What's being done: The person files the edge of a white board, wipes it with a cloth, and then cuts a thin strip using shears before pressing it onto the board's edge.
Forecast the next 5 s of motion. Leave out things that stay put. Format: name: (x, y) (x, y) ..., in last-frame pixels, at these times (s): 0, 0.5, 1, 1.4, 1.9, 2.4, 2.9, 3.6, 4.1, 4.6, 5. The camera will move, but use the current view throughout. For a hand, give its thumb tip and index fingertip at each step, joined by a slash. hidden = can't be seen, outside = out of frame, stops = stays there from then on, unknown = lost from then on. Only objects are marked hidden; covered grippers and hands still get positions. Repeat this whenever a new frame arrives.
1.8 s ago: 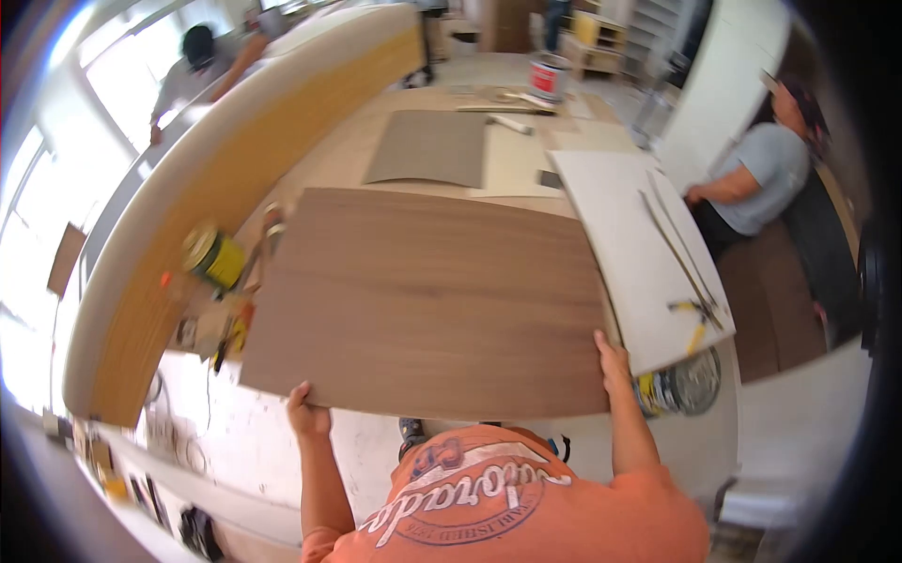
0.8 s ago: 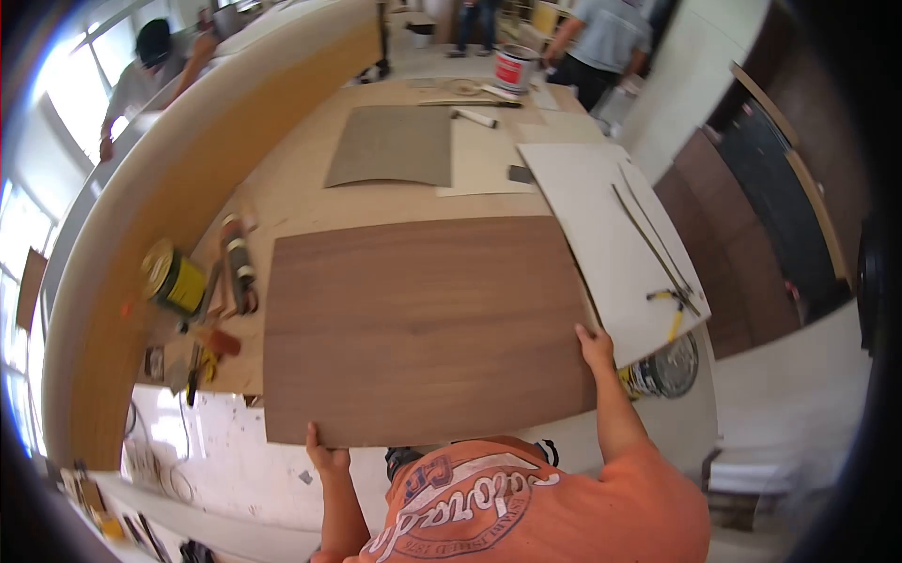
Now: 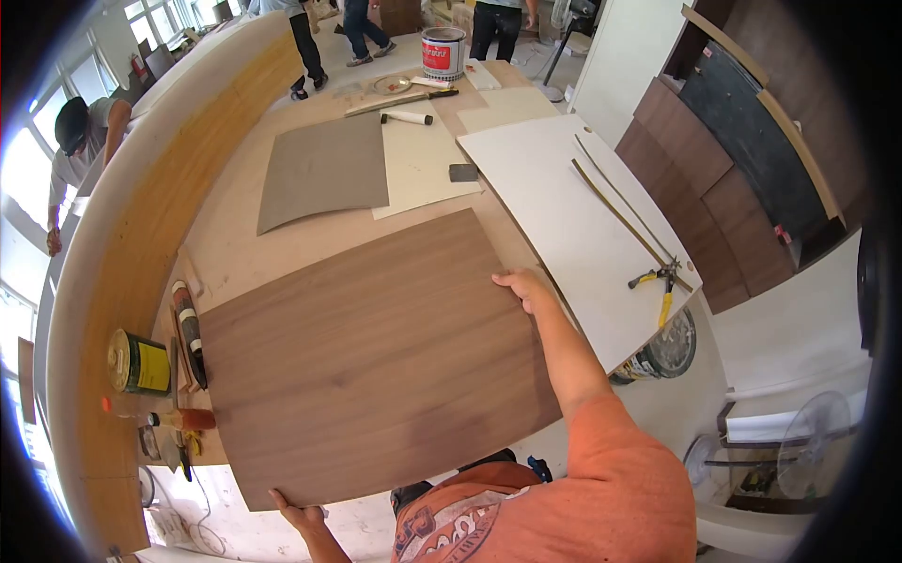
brown wood-grain panel: (378, 363) (372, 351) (368, 352) (398, 342) (390, 330) stops
left hand: (268, 491)/(276, 477) (280, 470)/(288, 456) (278, 462)/(284, 452) (280, 460)/(279, 461) (361, 420)/(370, 390) (350, 409)/(334, 371) outside/(586, 525) (687, 348)/(668, 289) (636, 297)/(631, 286) (680, 307)/(669, 296) (669, 308)/(663, 305)
right hand: (492, 273)/(493, 277) (510, 254)/(520, 260) (533, 311)/(535, 310) (527, 310)/(539, 302) (369, 463)/(375, 416) (379, 410)/(342, 394) (554, 406)/(547, 352) (671, 292)/(633, 268) (699, 310)/(690, 317) (687, 271)/(687, 270) (680, 263)/(680, 265)

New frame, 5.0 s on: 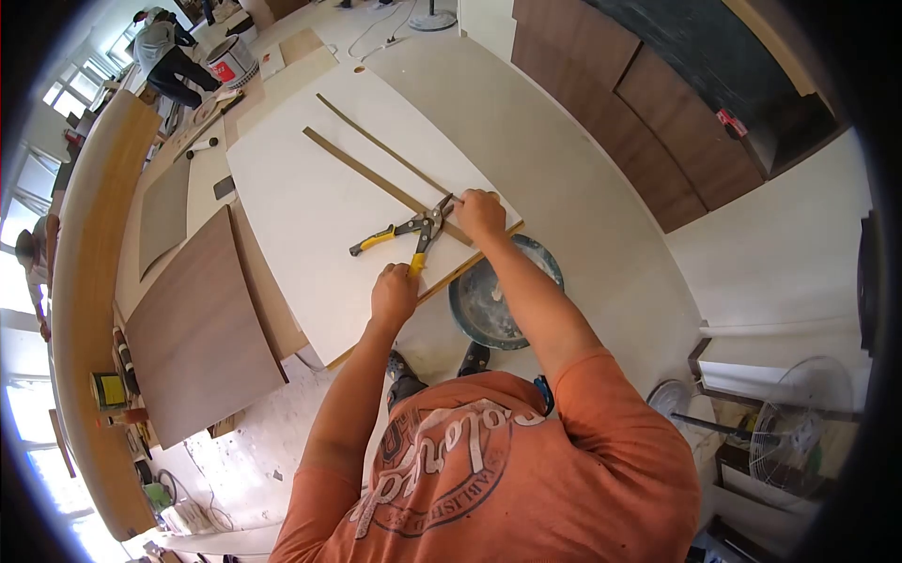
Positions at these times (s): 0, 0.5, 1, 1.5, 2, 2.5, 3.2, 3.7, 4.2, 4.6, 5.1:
wider brown edge-banding strip: (383, 183) (383, 183) (383, 183) (383, 183) (383, 183) (383, 183) (383, 183) (375, 171) (368, 179) (277, 160) (200, 215)
narrow brown edge-banding strip: (383, 146) (410, 145) (397, 171) (374, 182) (385, 185) (372, 167) (418, 159) (421, 147) (452, 137) (489, 136) (406, 154)
left hand: (414, 277)/(409, 274) (406, 271)/(399, 265) (391, 252)/(396, 249) (422, 247)/(426, 241) (388, 240)/(388, 238) (383, 188)/(384, 201) (394, 231)/(392, 220) (387, 173)/(366, 176) (365, 170)/(363, 174) (268, 150)/(269, 154) (182, 206)/(184, 203)
right hand: (456, 202)/(463, 203) (479, 190)/(482, 192) (469, 214)/(472, 214) (442, 246)/(447, 242) (480, 181)/(478, 186) (458, 143)/(457, 149) (526, 173)/(523, 175) (539, 179)/(536, 179) (595, 177)/(594, 175) (623, 186)/(621, 184) (492, 206)/(492, 207)

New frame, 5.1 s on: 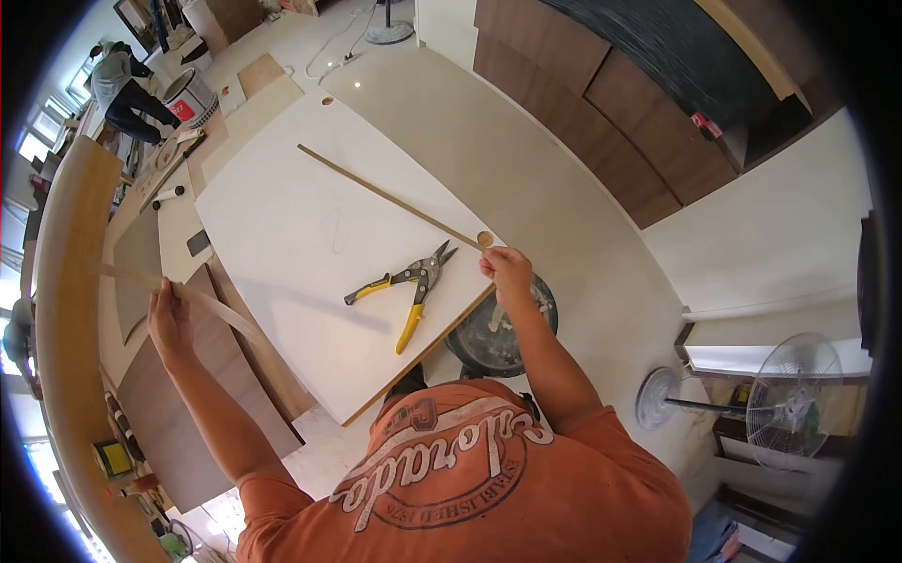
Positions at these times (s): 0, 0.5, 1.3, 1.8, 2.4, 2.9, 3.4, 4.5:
wider brown edge-banding strip: (183, 291) (211, 377) (259, 466) (394, 416) (405, 428) (465, 415) (559, 383) (482, 332)
narrow brown edge-banding strip: (389, 196) (371, 191) (382, 187) stops
left hand: (163, 284)/(164, 281) (184, 366)/(183, 361) (237, 456)/(230, 439) (387, 423)/(397, 410) (363, 480)/(359, 457) (392, 488)/(380, 472) (530, 420)/(532, 403) (425, 408)/(422, 401)
right hand: (488, 249)/(487, 249) (466, 250)/(466, 250) (458, 265)/(459, 268) (475, 321)/(455, 286) (481, 335)/(475, 335) (545, 319)/(549, 306) (587, 297)/(583, 282) (531, 279)/(528, 274)

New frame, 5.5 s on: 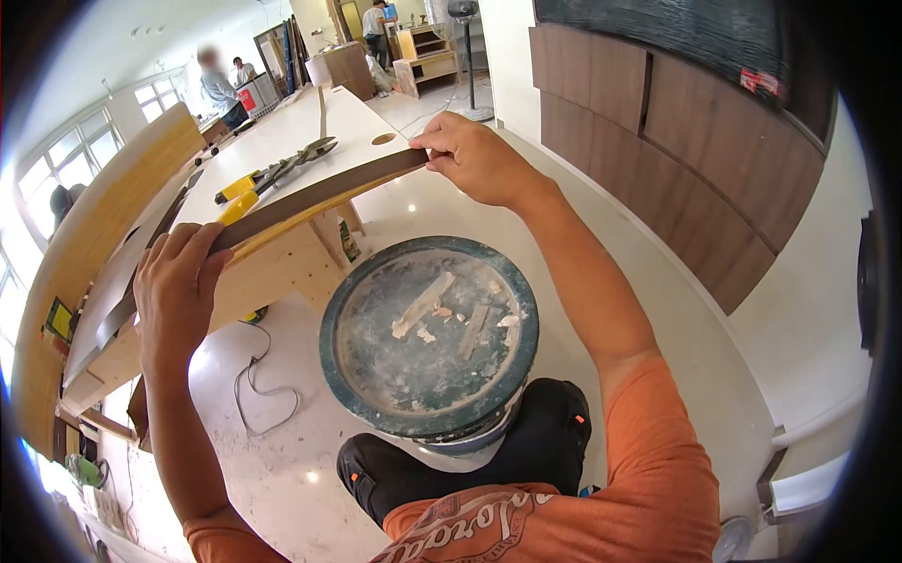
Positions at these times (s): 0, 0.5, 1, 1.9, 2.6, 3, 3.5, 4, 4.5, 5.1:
wider brown edge-banding strip: (268, 215) (268, 215) (264, 214) (265, 221) (254, 227) (253, 234) (250, 238) (248, 239) stops
left hand: (220, 252)/(214, 226) (225, 248)/(218, 224) (222, 247)/(216, 223) (233, 252)/(227, 227) (237, 252)/(230, 231) (239, 257)/(233, 234) stops
right hand: (431, 161)/(415, 147) (430, 161)/(414, 145) (431, 160)/(414, 145) (432, 163)/(413, 148) (429, 161)/(414, 145) (428, 162)/(415, 147) (430, 163)/(413, 147) (424, 165)/(412, 147) (371, 188)/(363, 167) (320, 214)/(310, 180)

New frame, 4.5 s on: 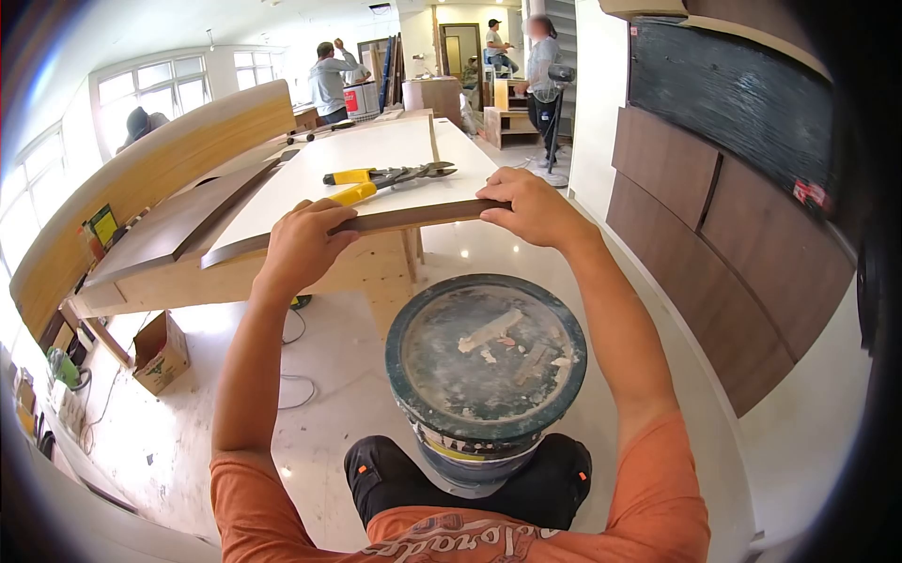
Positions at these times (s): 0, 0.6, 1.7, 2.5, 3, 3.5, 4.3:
wider brown edge-banding strip: (359, 222) (362, 221) (325, 229) (350, 224) (312, 229) (304, 232) (292, 233)
left hand: (353, 236)/(351, 215) (351, 236)/(349, 213) (202, 272)/(201, 253) stops
right hand: (487, 217)/(483, 198) (441, 224)/(439, 193) (338, 237)/(341, 219) (322, 244)/(327, 226) (290, 247)/(291, 229) (281, 249)/(281, 232) (276, 248)/(275, 232)

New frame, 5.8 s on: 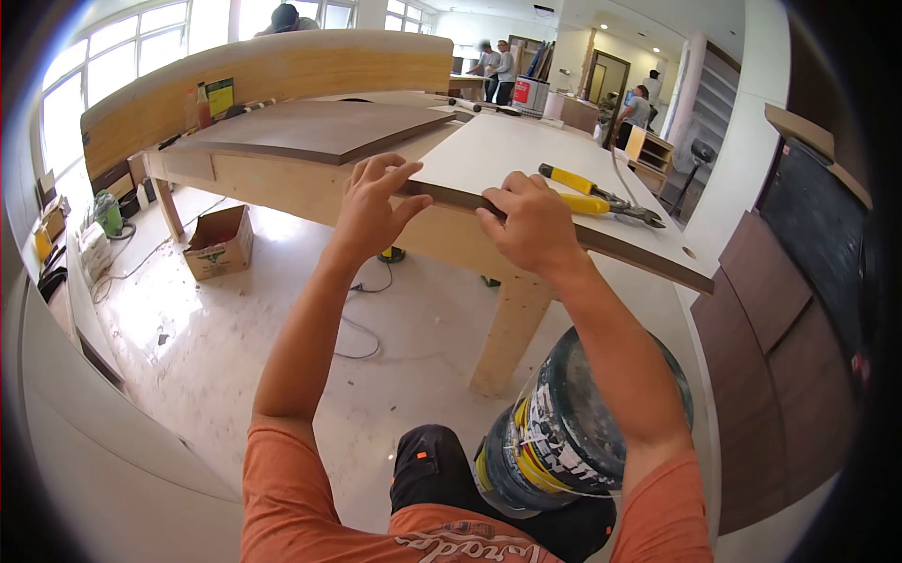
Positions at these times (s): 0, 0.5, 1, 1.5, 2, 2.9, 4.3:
wider brown edge-banding strip: (564, 229) (554, 228) (563, 230) (584, 235) (595, 236) (556, 228) (556, 228)
narrow brown edge-banding strip: (620, 177) (620, 177) (620, 177) (620, 177) (620, 177) (612, 181) (684, 207)
left hand: (424, 198)/(416, 162) (450, 205)/(451, 179) (534, 224)/(537, 197) (614, 256)/(621, 228) (652, 274)/(663, 249) (591, 215)/(589, 196) (818, 269)/(831, 254)
right hand: (486, 214)/(490, 199) (545, 233)/(554, 218) (647, 270)/(649, 251) (707, 298)/(706, 273) (710, 304)/(708, 278) (679, 225)/(677, 225) (781, 284)/(786, 235)

